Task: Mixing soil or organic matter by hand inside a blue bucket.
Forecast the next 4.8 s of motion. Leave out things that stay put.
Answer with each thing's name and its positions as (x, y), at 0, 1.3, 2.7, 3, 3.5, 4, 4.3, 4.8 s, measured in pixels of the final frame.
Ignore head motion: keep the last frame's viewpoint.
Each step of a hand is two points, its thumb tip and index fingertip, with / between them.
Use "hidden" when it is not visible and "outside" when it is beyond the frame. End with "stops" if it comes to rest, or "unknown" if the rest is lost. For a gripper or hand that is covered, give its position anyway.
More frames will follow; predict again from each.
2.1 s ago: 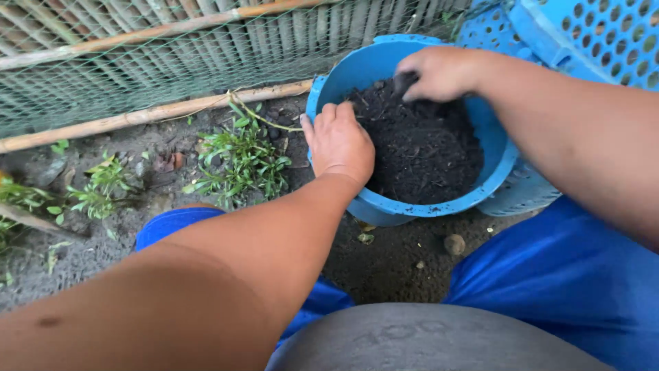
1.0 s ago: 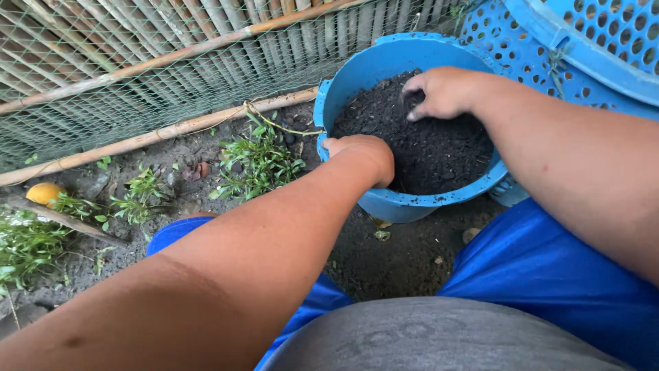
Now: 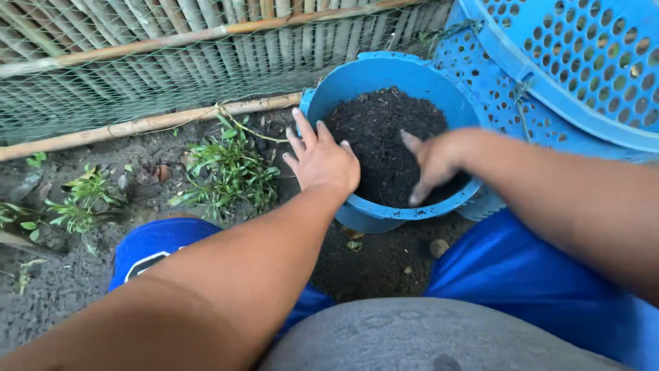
left hand: (346, 144)/(316, 122) (335, 159)/(332, 137) (338, 158)/(333, 138) (339, 160)/(329, 143) (341, 165)/(334, 146) (344, 154)/(334, 139) (344, 153)/(335, 138) (335, 154)/(314, 115)
right hand: (415, 204)/(404, 129) (406, 137)/(408, 103) (431, 153)/(431, 143) (431, 162)/(441, 154) (406, 168)/(409, 146) (387, 169)/(396, 134) (389, 174)/(397, 123) (622, 196)/(630, 159)

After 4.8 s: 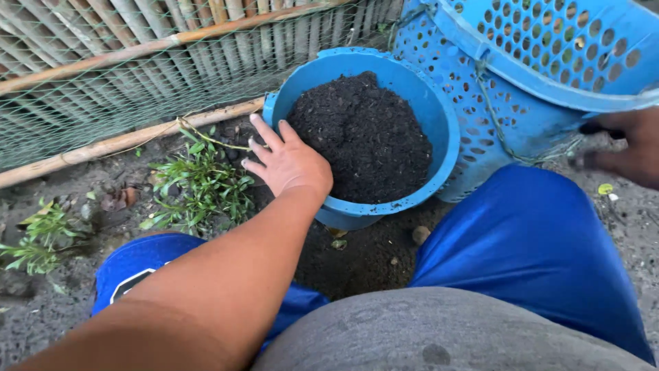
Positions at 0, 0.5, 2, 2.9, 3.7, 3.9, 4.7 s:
dark soil: (362, 136) (361, 151) (366, 138) (357, 134) (362, 134) stops
left hand: (305, 158)/(279, 121) (303, 157)/(285, 130) (323, 150)/(311, 143) (322, 163)/(311, 147) (320, 161)/(318, 150) stops
right hand: (580, 162)/(582, 127) (336, 128)/(354, 92) (366, 79)/(364, 66) (358, 108)/(365, 100) (370, 112)/(371, 93) (374, 101)/(366, 89) (381, 91)/(375, 82)

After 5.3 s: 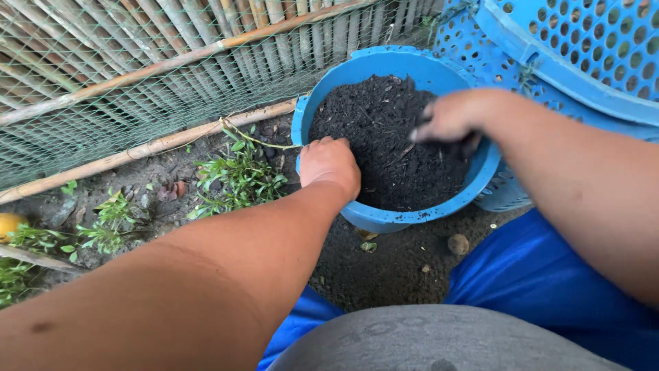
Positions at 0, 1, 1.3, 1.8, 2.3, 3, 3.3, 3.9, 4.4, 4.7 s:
dark soil: (391, 142) (389, 142) (387, 142) (379, 120) (395, 114) (391, 134) (381, 125) (379, 142) (382, 146) (385, 143)
left hand: (344, 165)/(345, 156) (350, 157)/(338, 133) (367, 148)/(321, 141) (384, 109)/(368, 126) (370, 90)/(382, 96) (376, 88)/(364, 79) (392, 186)/(368, 141) (358, 129)/(350, 110) (331, 151)/(335, 130) (329, 157)/(337, 149)
right hand: (412, 135)/(426, 114) (418, 137)/(428, 135) (412, 140)/(428, 141) (385, 118)/(374, 143) (402, 42)/(385, 59) (396, 70)/(393, 61) (412, 182)/(410, 158) (398, 124)/(389, 111) (370, 158)/(361, 131) (417, 114)/(406, 106)

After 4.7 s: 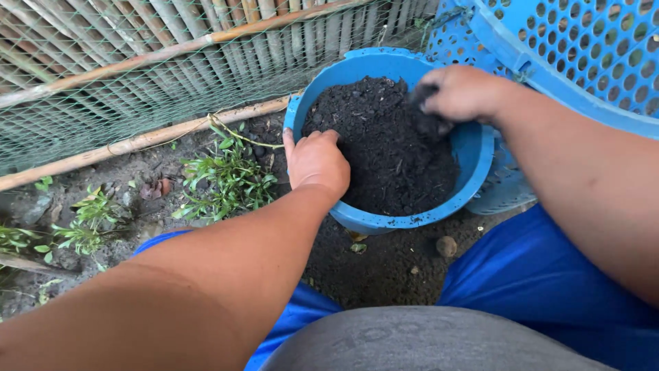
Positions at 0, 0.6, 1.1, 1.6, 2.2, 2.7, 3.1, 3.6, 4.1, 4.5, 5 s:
dark soil: (386, 142) (382, 145) (387, 146) (388, 160) (391, 150) (386, 148) (379, 147) (381, 147) (389, 149) (390, 148) (383, 139)
left hand: (329, 155)/(337, 147) (337, 161)/(337, 157) (335, 160)/(338, 159) (338, 162)/(340, 157) (359, 157)/(329, 130) (375, 124)/(373, 112) (351, 158)/(341, 155) (355, 165)/(341, 163) (359, 159)/(346, 162) stops
right hand: (421, 113)/(410, 104) (390, 156)/(390, 134) (417, 99)/(421, 102) (370, 123)/(350, 111) (429, 138)/(418, 134) (412, 93)/(411, 84) (425, 84)/(413, 45) (357, 115)/(359, 110) (369, 107)/(380, 98) (357, 112)/(353, 97) (388, 138)/(395, 120)

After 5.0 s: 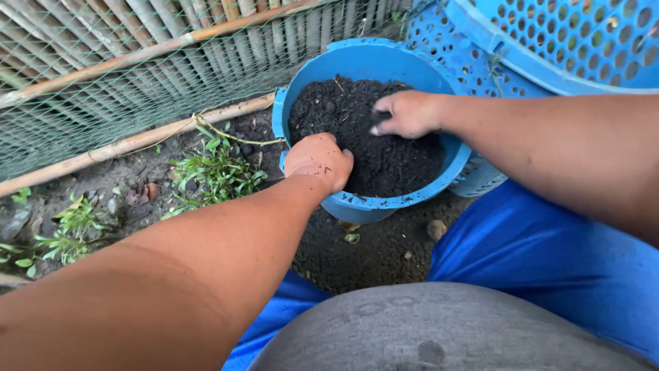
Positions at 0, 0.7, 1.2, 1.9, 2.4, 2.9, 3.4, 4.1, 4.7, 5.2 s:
dark soil: (369, 134) (355, 121) (359, 127) (362, 131) (363, 140) (367, 136) (353, 129) (352, 135) (352, 141) (366, 142)
left hand: (348, 152)/(334, 155) (356, 175)/(328, 160) (330, 168)/(325, 157) (322, 151)/(327, 147) (336, 152)/(325, 145) (337, 149)/(325, 148) (352, 159)/(323, 148) (334, 172)/(326, 151) (325, 168)/(321, 161) (316, 152)/(323, 139)
right hand: (374, 133)/(380, 116) (375, 183)/(374, 139) (381, 156)/(382, 129) (375, 114)/(375, 110) (384, 115)/(390, 104) outside (363, 200)/(368, 128) (365, 191)/(366, 129) (387, 153)/(375, 106) (387, 59)/(390, 63)

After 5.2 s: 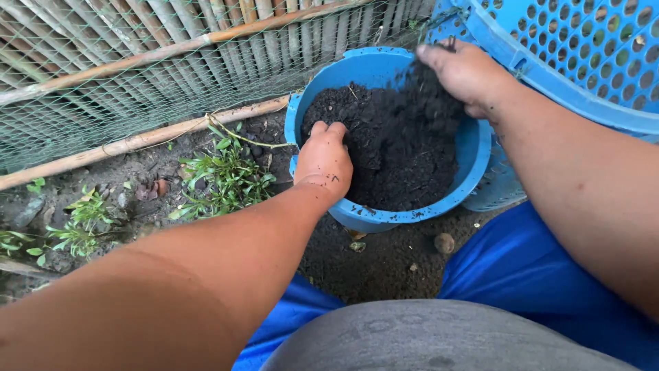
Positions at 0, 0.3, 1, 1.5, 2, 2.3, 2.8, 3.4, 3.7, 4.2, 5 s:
dark soil: (389, 144) (387, 145) (384, 145) (380, 146) (387, 145) (396, 148) (412, 148) (403, 141) (393, 113) (383, 107) (372, 108)
left hand: (337, 152)/(344, 139) (338, 151)/(343, 134) (336, 147)/(339, 137) (338, 150)/(339, 140) (352, 144)/(340, 133) (369, 133)/(343, 125) (367, 127)/(355, 122) (445, 113)/(428, 122) (483, 127)/(429, 143) (434, 179)/(407, 189) (369, 88)/(315, 98)
right hand: (418, 57)/(420, 61) (392, 92)/(392, 78) (376, 111)/(374, 94) (366, 97)/(367, 85) (401, 83)/(389, 73) (433, 77)/(427, 45) (433, 73)/(425, 74) (490, 69)/(485, 72) (600, 53)/(596, 56) (521, 52)/(505, 62) (415, 25)/(417, 56)

